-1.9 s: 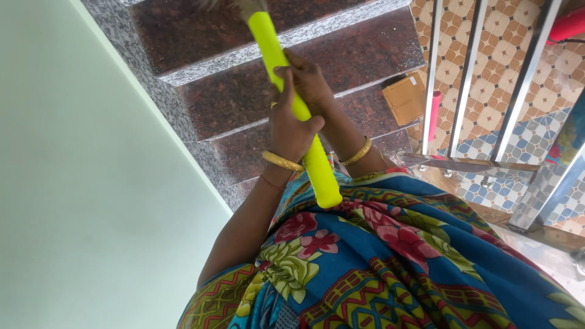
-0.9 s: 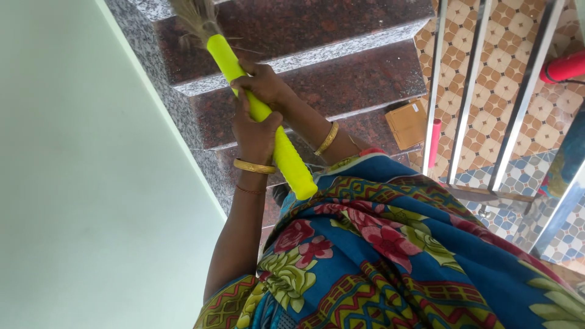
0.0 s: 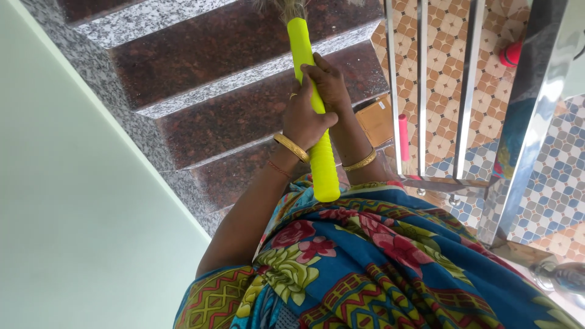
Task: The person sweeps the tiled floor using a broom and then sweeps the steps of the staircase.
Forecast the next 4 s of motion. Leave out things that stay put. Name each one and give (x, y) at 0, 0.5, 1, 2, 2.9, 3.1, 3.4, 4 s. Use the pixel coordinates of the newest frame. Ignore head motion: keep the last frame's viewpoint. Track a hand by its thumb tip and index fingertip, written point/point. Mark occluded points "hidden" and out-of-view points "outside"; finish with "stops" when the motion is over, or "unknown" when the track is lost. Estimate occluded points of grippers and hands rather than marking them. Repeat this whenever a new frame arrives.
grass broom with neon yellow handle: (298, 32) (272, 69) (207, 145) (248, 129) (329, 101) (304, 109) (249, 123) (168, 177)
left hand: (331, 118)/(304, 71) (291, 155)/(271, 112) (212, 221)/(203, 181) (280, 197)/(260, 166) (332, 170)/(322, 135) (308, 176)/(298, 142) (265, 196)/(253, 163) (221, 228)/(201, 206)
right hand: (305, 66)/(302, 57) (265, 104)/(269, 91) (201, 172)/(222, 151) (250, 160)/(261, 139) (318, 126)/(321, 116) (294, 134)/(297, 126) (246, 154)/(261, 134) (187, 205)/(194, 175)

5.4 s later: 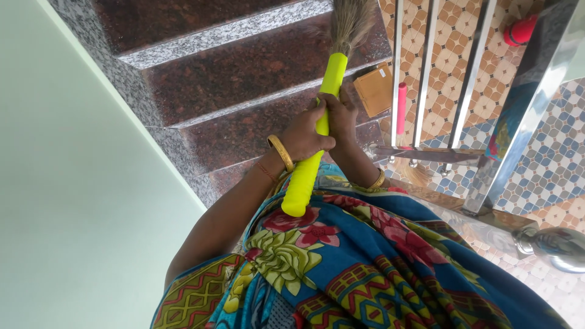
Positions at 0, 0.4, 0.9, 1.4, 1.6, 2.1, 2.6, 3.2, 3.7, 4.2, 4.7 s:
grass broom with neon yellow handle: (335, 66) (301, 99) (213, 126) (280, 125) (314, 121) (296, 108) (305, 130) (301, 111) (251, 156) (203, 199) (250, 179)
left hand: (331, 143)/(319, 99) (289, 162)/(285, 127) (205, 199)/(200, 161) (251, 190)/(259, 154) (283, 184)/(293, 149) (286, 167)/(290, 142) (305, 198)/(300, 162) (294, 168)/(294, 138) (256, 223)/(246, 191) (241, 250)/(219, 228) (289, 229)/(262, 208)
right hand: (324, 95)/(325, 87) (289, 122)/(293, 117) (200, 156)/(215, 141) (255, 149)/(278, 143) (290, 145)/(310, 139) (277, 129)/(296, 117) (291, 158)/(301, 147) (292, 131)/(305, 121) (244, 184)/(258, 163) (211, 226)/(215, 197) (260, 199)/(260, 179)

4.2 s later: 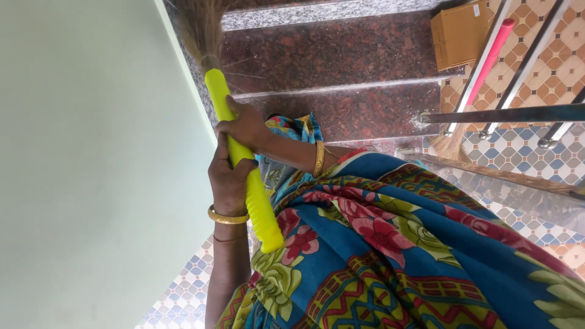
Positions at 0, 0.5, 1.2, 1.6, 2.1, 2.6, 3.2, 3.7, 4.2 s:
grass broom with neon yellow handle: (217, 81) (287, 71) (343, 71) (277, 79) (266, 88) (394, 64) (451, 66) (358, 98) (272, 131)
left hand: (253, 162)/(228, 127) (327, 150)/(294, 115) (354, 158)/(333, 113) (303, 162)/(280, 125) (312, 160)/(279, 129) (413, 152)/(391, 103) (435, 144)/(431, 99) (324, 179)/(326, 135) (263, 218)/(255, 177)
right hand: (218, 127)/(231, 95) (291, 110)/(295, 89) (335, 105)/(336, 94) (274, 120)/(285, 92) (272, 123)/(270, 105) (384, 99)/(390, 82) (429, 91)/(431, 81) (330, 131)/(342, 117) (252, 172)/(273, 153)

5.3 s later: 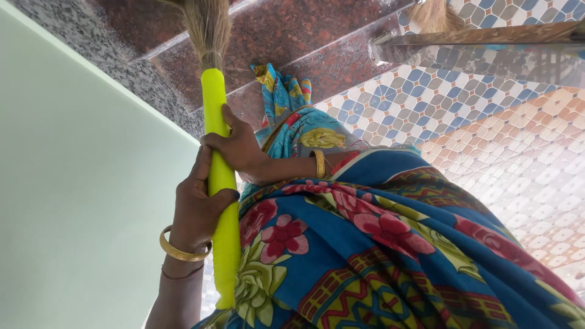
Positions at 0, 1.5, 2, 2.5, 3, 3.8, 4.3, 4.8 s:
grass broom with neon yellow handle: (213, 83) (220, 156) (222, 177) (261, 171) (347, 134) (341, 139) (261, 194) (314, 155)
left hand: (233, 194)/(210, 145) (259, 209)/(242, 185) (268, 223)/(243, 204) (309, 212)/(280, 196) (383, 172)/(358, 151) (359, 177)/(350, 159) (304, 216)/(281, 205) (342, 197)/(321, 175)
right hand: (205, 138)/(225, 108) (231, 172)/(231, 141) (238, 189)/(233, 163) (273, 185)/(264, 168) (353, 141)/(347, 132) (335, 138)/(336, 137) (270, 196)/(263, 187) (319, 161)/(317, 156)

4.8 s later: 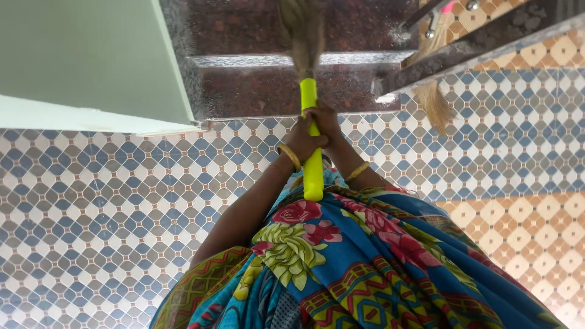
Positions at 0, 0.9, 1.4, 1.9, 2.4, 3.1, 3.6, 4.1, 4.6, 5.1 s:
grass broom with neon yellow handle: (308, 88) (384, 83) (376, 70) (326, 124) (234, 141) (281, 142) (283, 149) (343, 140) (357, 130) (363, 150)
left hand: (325, 140)/(308, 112) (374, 139)/(372, 116) (370, 121)/(365, 94) (323, 161)/(322, 145) (243, 186)/(236, 167) (289, 183)/(286, 167) (300, 191)/(293, 180) (348, 178)/(345, 165) (349, 180)/(346, 150) (352, 187)/(353, 167)
right hand: (308, 111)/(306, 107) (370, 101)/(368, 98) (365, 85)/(362, 81) (314, 138)/(313, 138) (228, 164)/(231, 160) (275, 160)/(276, 157) (278, 165)/(278, 163) (338, 155)/(336, 155) (347, 147)/(344, 145) (350, 159)/(348, 158)

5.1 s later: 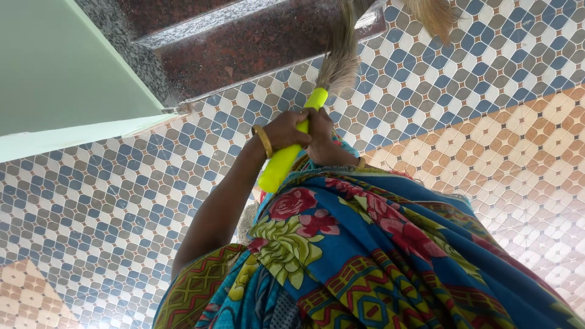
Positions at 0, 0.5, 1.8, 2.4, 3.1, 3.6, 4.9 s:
grass broom with neon yellow handle: (318, 96) (286, 89) (310, 101) (181, 148) (244, 124) (212, 122) (286, 101)
left hand: (308, 143)/(311, 118) (292, 135)/(289, 112) (309, 152)/(307, 132) (211, 184)/(203, 168) (260, 168)/(256, 151) (225, 176)/(216, 152) (283, 147)/(284, 129)
right hand: (309, 109)/(307, 109) (278, 107)/(278, 105) (303, 119)/(305, 117) (195, 165)/(195, 163) (247, 140)/(247, 138) (220, 141)/(224, 134) (284, 113)/(288, 107)

